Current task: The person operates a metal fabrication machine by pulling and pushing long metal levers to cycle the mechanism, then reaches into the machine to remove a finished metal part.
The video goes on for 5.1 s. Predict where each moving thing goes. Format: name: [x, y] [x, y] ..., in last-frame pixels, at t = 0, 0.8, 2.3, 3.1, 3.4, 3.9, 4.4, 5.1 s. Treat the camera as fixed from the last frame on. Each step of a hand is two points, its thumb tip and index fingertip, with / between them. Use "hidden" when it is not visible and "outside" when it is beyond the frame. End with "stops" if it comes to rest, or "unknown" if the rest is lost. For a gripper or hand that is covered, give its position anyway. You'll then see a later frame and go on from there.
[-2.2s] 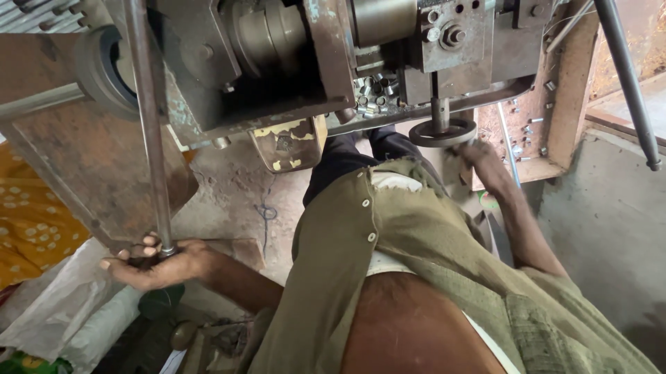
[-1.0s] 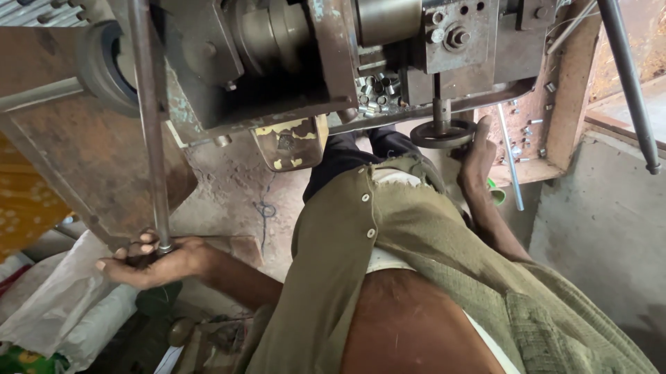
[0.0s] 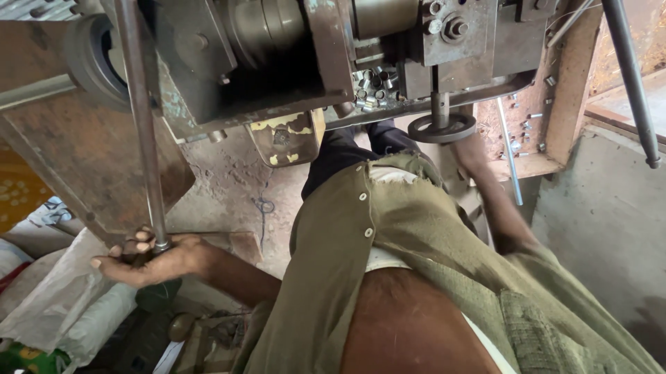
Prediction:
left hand: [99, 268]/[106, 251] [103, 267]/[111, 249] [96, 270]/[111, 254] [93, 267]/[113, 249] [94, 270]/[110, 249] [97, 264]/[113, 249] [98, 265]/[114, 248] [146, 247]/[117, 255]
right hand: [446, 131]/[439, 128] [454, 142]/[448, 131] [430, 138]/[426, 137] [437, 147]/[430, 147] [415, 149]/[416, 137] [497, 112]/[464, 140] [441, 133]/[435, 135] [428, 131]/[422, 125]

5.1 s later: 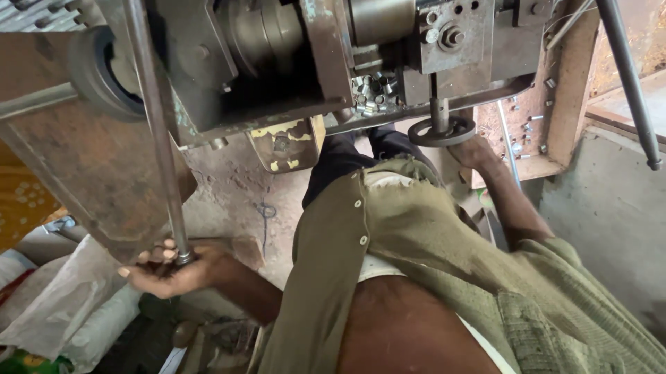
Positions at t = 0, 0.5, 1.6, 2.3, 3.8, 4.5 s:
left hand: [156, 255]/[127, 263] [120, 273]/[119, 257] [118, 271]/[117, 253] [174, 244]/[136, 273] [117, 274]/[114, 252] [131, 274]/[114, 256]
right hand: [433, 136]/[426, 131] [439, 141]/[436, 134] [462, 133]/[457, 133] [436, 134]/[423, 131] [498, 120]/[466, 142] [424, 142]/[420, 143]

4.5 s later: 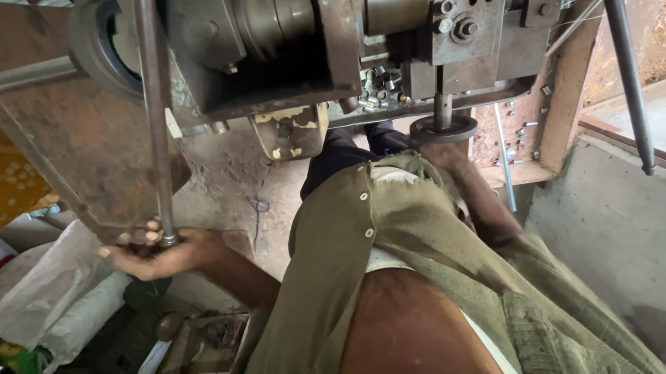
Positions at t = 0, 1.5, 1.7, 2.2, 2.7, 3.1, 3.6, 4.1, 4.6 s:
left hand: [121, 262]/[102, 243] [101, 265]/[98, 239] [112, 267]/[90, 244] [144, 241]/[104, 248] [161, 249]/[99, 252] [130, 250]/[81, 249] [99, 257]/[116, 241] [101, 259]/[112, 240] [129, 248]/[102, 246]
right hand: [421, 140]/[417, 141] [498, 118]/[463, 142] [483, 123]/[460, 138] [455, 145]/[443, 149] [418, 142]/[415, 138] [426, 144]/[426, 134] [502, 115]/[466, 139] [441, 137]/[434, 143] [428, 148]/[427, 151]

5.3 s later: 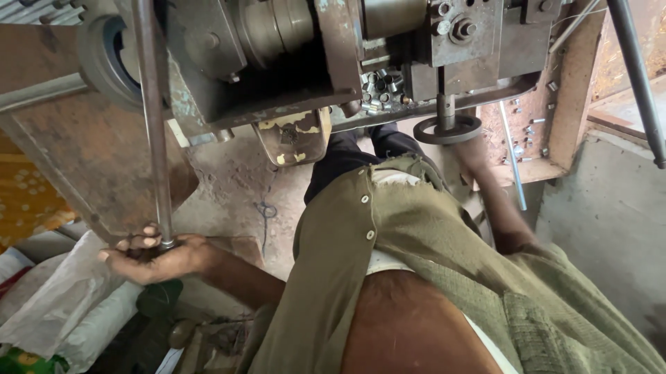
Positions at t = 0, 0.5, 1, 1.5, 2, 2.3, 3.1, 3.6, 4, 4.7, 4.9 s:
long steel lever: [155, 122] [156, 122] [156, 121] [153, 122] [155, 122] [155, 123] [155, 121] [154, 122] [157, 121] [174, 124] [185, 123]
left hand: [108, 264]/[121, 243] [130, 259]/[114, 246] [111, 264]/[117, 241] [116, 264]/[102, 244] [110, 258]/[116, 248] [98, 261]/[124, 245] [109, 265]/[115, 240] [108, 265]/[117, 241] [129, 253]/[115, 247] [168, 234]/[142, 257] [178, 230]/[152, 250]
right hand: [442, 134]/[442, 130] [502, 117]/[461, 133] [493, 119]/[461, 143] [463, 146]/[449, 148] [420, 142]/[414, 138] [446, 138]/[444, 132] [501, 113]/[463, 133] [412, 135]/[416, 135] [426, 150]/[426, 151] [417, 133]/[421, 133] [432, 128]/[429, 125]

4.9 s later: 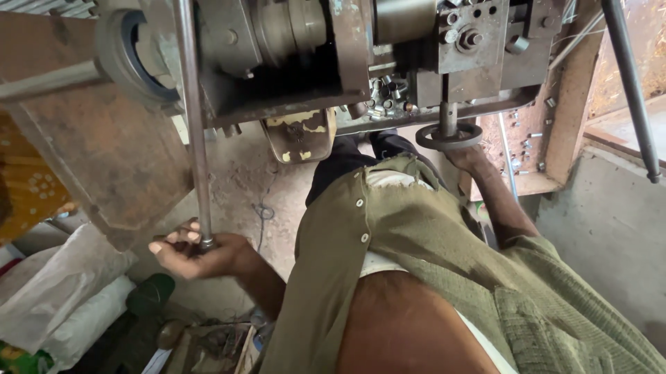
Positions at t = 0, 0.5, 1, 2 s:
long steel lever: [196, 123] [193, 108] [211, 92] [217, 101]
small shiny metal sleeve: [517, 45] [517, 45] [514, 45] [521, 82]
left hand: [183, 228]/[156, 246] [184, 231]/[189, 225] [245, 198]/[228, 182] [251, 192]/[231, 181]
right hand: [432, 139]/[429, 136] [425, 145]/[428, 137] [499, 70]/[511, 52] [529, 74]/[531, 61]

